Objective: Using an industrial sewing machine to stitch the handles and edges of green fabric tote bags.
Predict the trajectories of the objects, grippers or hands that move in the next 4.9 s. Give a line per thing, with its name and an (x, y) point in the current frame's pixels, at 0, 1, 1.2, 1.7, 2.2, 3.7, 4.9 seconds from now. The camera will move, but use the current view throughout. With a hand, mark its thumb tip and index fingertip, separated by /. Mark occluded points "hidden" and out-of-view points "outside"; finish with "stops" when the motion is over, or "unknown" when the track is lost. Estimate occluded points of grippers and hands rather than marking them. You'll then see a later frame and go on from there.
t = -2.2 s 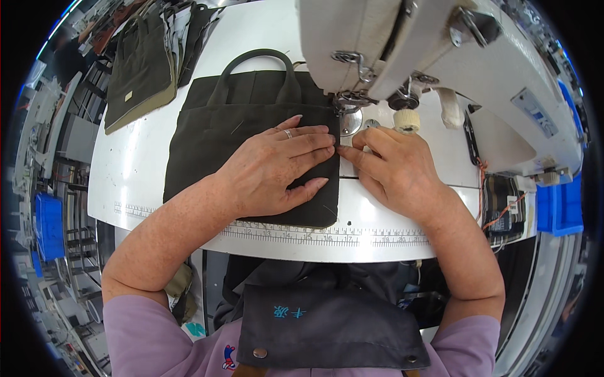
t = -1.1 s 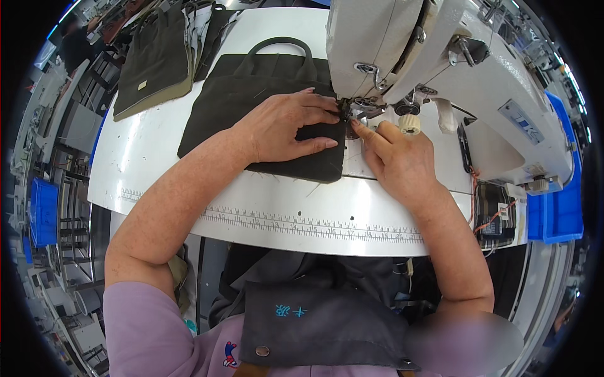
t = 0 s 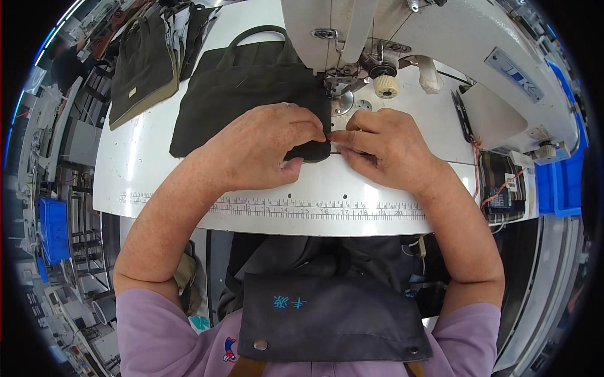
left hand: (294, 158)/(316, 140) (304, 143)/(314, 138) (306, 148)/(319, 138) (311, 155)/(320, 135) (299, 160)/(318, 141) (294, 152)/(316, 144) (304, 162)/(314, 153)
right hand: (348, 150)/(338, 140) (347, 155)/(342, 144) (348, 156)/(341, 144) (347, 157)/(340, 145) (344, 167)/(335, 153) (343, 169)/(337, 157) (341, 158)/(336, 149)

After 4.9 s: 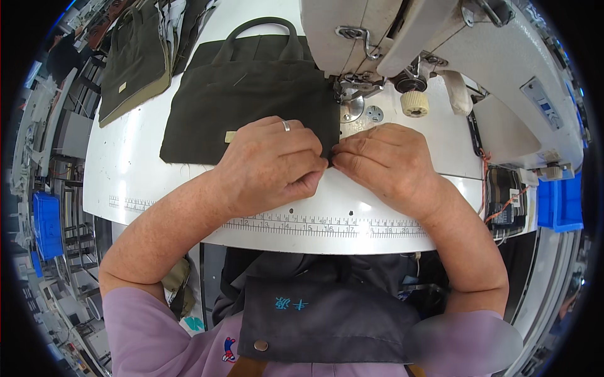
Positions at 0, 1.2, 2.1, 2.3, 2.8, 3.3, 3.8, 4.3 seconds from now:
dark green tote bag panel with handle: (253, 94) (253, 58) (227, 148) (227, 153) (230, 165) (229, 166) (248, 177) (237, 157)
left hand: (306, 170)/(318, 163) (295, 102)/(328, 103) (324, 134)/(322, 112) (296, 131)/(317, 105) (300, 137)/(318, 103) (296, 140)/(308, 98) (319, 158)/(330, 110) (309, 159)/(330, 114)
right hand: (347, 169)/(342, 160) (352, 139)/(348, 113) (352, 135)/(351, 125) (385, 151)/(389, 144) (512, 227)/(522, 221) (513, 226)/(522, 222) (350, 142)/(350, 117) (349, 132)/(346, 115)

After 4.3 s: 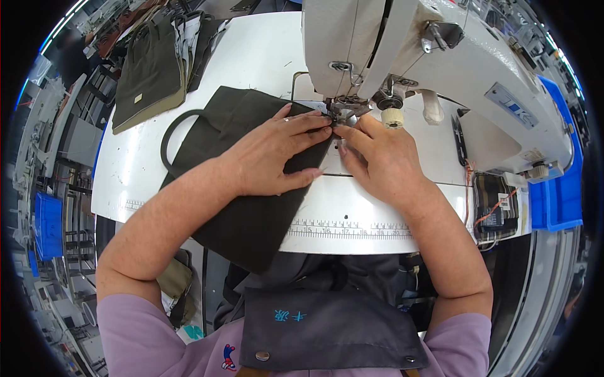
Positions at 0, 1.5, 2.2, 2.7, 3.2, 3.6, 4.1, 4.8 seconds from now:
dark green tote bag panel with handle: (245, 170) (262, 184) (260, 189) (261, 193) stops
left hand: (310, 173)/(329, 132) (336, 170)/(332, 122) (315, 285)/(342, 222) (300, 268)/(310, 251) (299, 269)/(307, 251) (298, 262)/(314, 248) (285, 255)/(298, 242) (295, 254)/(322, 211)
right hand: (345, 149)/(342, 134) (351, 143)/(349, 132) (353, 245)/(357, 240) (312, 268)/(306, 255) (310, 258)/(308, 269) (316, 273)/(318, 278) (331, 264)/(328, 257) (337, 262)/(332, 256)

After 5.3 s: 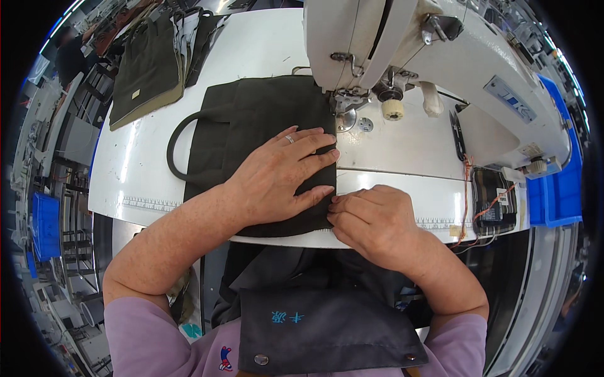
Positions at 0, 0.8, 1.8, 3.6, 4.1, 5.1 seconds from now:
dark green tote bag panel with handle: (262, 151) (264, 88) (266, 73) (242, 115) (240, 116) (255, 172)
left hand: (320, 189)/(333, 153) (318, 109)/(317, 99) (300, 124)/(322, 120) unknown
right hand: (341, 228)/(344, 222) (341, 146)/(338, 139) (343, 142)/(342, 124) (351, 134)/(345, 125) stops

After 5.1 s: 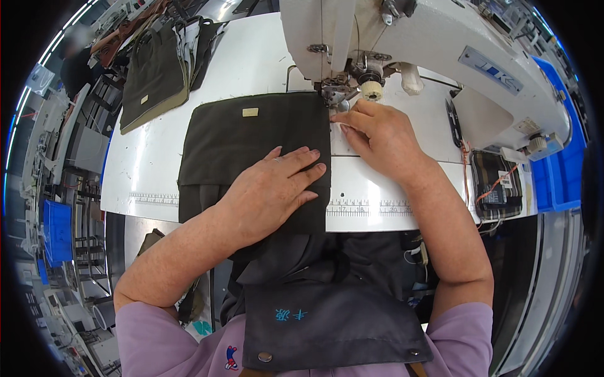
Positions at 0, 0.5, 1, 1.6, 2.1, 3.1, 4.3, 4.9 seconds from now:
dark green tote bag panel with handle: (257, 165) (259, 159) (255, 154) (256, 157) (254, 163) (254, 154) (259, 118) (259, 117)
left hand: (309, 197)/(321, 168) (297, 187)/(303, 176) (287, 168)/(288, 164) (312, 196)/(321, 151) (321, 215)/(323, 148) (308, 196)/(322, 157) (313, 141)/(320, 126) (312, 147)/(321, 131)
right hand: (348, 127)/(339, 119) (343, 155)/(343, 146) (326, 153)/(323, 138) (341, 167)/(343, 163) (341, 168)/(342, 162) (347, 160)/(341, 154) (340, 149)/(347, 147) (342, 150)/(346, 145)

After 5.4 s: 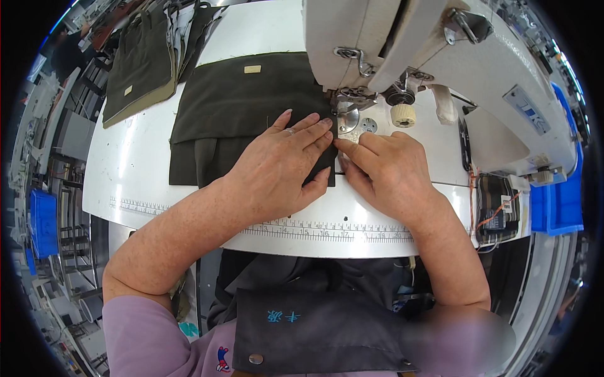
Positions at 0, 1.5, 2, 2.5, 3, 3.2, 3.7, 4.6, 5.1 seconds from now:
dark green tote bag panel with handle: (253, 120) (226, 176) (80, 238) (83, 291) (93, 294) (98, 295) (117, 278) (152, 271) (161, 304)
left hand: (316, 169)/(325, 134) (225, 274)/(215, 241) (34, 248)/(50, 243) (52, 299)/(65, 296) (66, 311)/(75, 309) (73, 302)/(81, 305) (93, 286)/(101, 298) (142, 286)/(136, 289) (160, 192)/(150, 194)
right hand: (347, 161)/(343, 147) (354, 131)/(350, 117) (364, 138)/(356, 124) (372, 125)/(363, 112) (385, 112)/(373, 99) (388, 112)/(376, 98) (392, 113)/(380, 97) (381, 134)/(370, 119) (353, 148)/(345, 136)

